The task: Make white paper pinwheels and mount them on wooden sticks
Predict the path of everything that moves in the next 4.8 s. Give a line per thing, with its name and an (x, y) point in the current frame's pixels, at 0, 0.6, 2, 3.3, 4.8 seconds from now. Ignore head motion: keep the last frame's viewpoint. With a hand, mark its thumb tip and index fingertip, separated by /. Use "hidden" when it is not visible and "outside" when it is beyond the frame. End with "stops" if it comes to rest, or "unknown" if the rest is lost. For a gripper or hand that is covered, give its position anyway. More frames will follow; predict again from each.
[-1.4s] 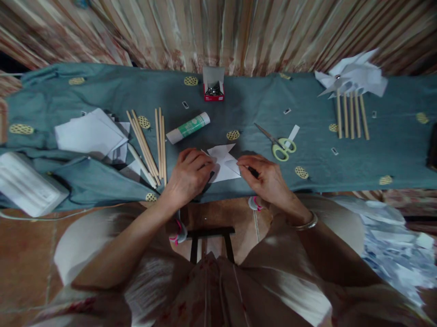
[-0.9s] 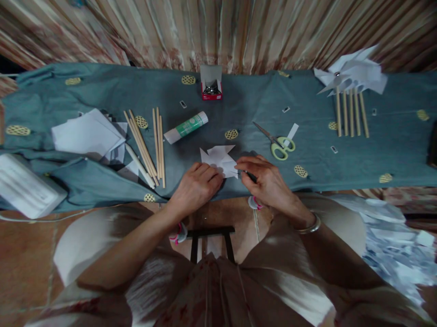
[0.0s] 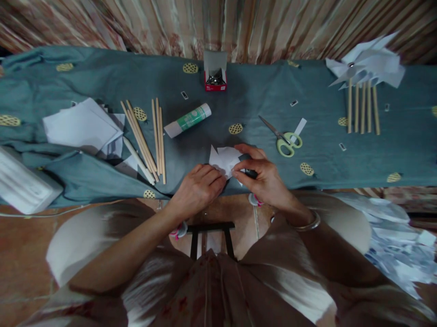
white paper pinwheel: (225, 163) (226, 162) (223, 160) (229, 162) (223, 142)
left hand: (224, 183)/(223, 182) (224, 185)/(227, 181) (224, 184)/(226, 182) (217, 172)/(221, 167) (228, 145)/(224, 144)
right hand: (235, 173)/(232, 174) (233, 170)/(230, 175) (230, 178)/(217, 169) (235, 154)/(232, 151) (235, 136)/(230, 140)

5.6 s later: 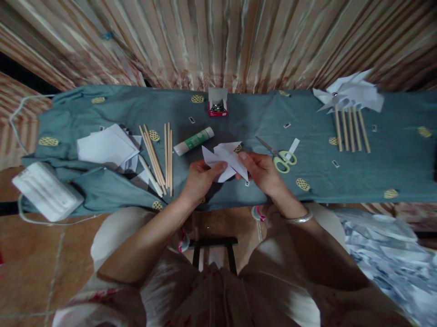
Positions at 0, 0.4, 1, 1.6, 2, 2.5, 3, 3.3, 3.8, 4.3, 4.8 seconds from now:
left hand: (229, 164)/(226, 165) (231, 164)/(226, 167) (233, 163)/(227, 170) (233, 163)/(230, 168) (232, 162)/(228, 167) (231, 162)/(226, 168) (225, 156)/(223, 161) (225, 157)/(223, 163) (228, 159)/(224, 164) (226, 157)/(222, 151) (224, 164)/(208, 141)
right hand: (238, 154)/(238, 177) (236, 156)/(236, 178) (238, 157)/(233, 174) (237, 157)/(235, 173) (235, 156)/(234, 173) (233, 157)/(233, 168) (237, 155)/(238, 167) (236, 156)/(236, 167) (234, 157)/(236, 170) (230, 166)/(232, 164) (233, 165)/(234, 159)

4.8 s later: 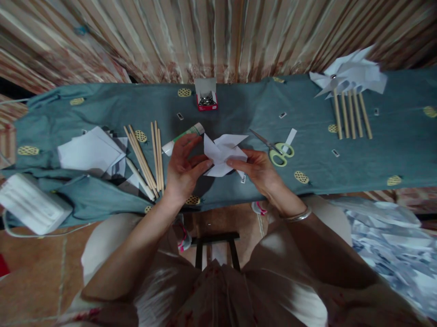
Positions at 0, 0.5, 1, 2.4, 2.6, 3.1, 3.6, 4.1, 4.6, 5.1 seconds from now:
white paper pinwheel: (223, 154) (220, 155) (219, 155) (220, 155) (218, 156) (214, 153) (212, 155) stops
left hand: (215, 164)/(196, 140) (216, 165)/(214, 161) (218, 163)/(216, 162) (221, 162)/(214, 151) (221, 161)/(220, 159) (215, 156)/(213, 158) (216, 156)/(215, 159) stops

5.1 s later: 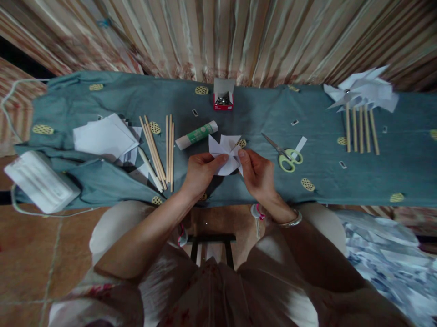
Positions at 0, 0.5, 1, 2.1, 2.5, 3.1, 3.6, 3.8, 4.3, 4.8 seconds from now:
white paper pinwheel: (226, 154) (229, 154) (230, 158) (234, 168) (234, 168) (233, 168) (231, 162) stops
left hand: (231, 156)/(228, 159) (232, 157)/(227, 158) (234, 160)/(229, 161) (238, 168)/(231, 171) (238, 168)/(231, 172) (237, 168)/(231, 173) (237, 165)/(235, 164) stops
right hand: (239, 152)/(237, 167) (239, 149)/(235, 159) (232, 158)/(236, 162) (241, 161)/(236, 163) (240, 165)/(234, 167) (238, 165)/(235, 169) (234, 162)/(239, 160) stops

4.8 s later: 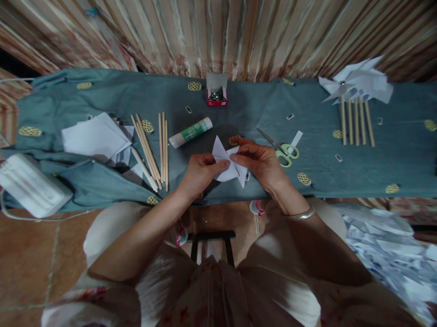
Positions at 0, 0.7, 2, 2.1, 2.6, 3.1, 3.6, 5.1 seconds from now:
white paper pinwheel: (229, 161) (228, 160) (225, 162) (225, 162) (225, 155) (226, 159) (225, 159) (197, 145)
left hand: (233, 163)/(230, 164) (232, 162)/(229, 163) (230, 164)/(228, 163) (230, 164)/(228, 163) (226, 158)/(224, 156) (229, 161)/(226, 158) (227, 162)/(225, 159) (199, 151)/(198, 146)
right hand: (229, 158)/(233, 156) (228, 155)/(232, 157) (229, 156)/(232, 160) (229, 156)/(232, 159) (237, 153)/(247, 132) (225, 159)/(233, 140) (224, 159)/(231, 144) (216, 94)/(214, 96)

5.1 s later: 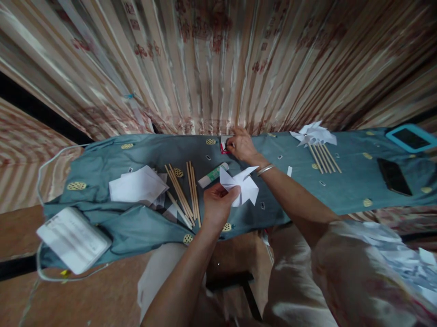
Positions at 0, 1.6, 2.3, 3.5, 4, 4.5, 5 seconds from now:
white paper pinwheel: (240, 184) (240, 181) (231, 176) (246, 182) stops
left hand: (243, 189)/(238, 185) (242, 184)/(239, 180) (235, 179)/(230, 178) (250, 184)/(247, 182) stops

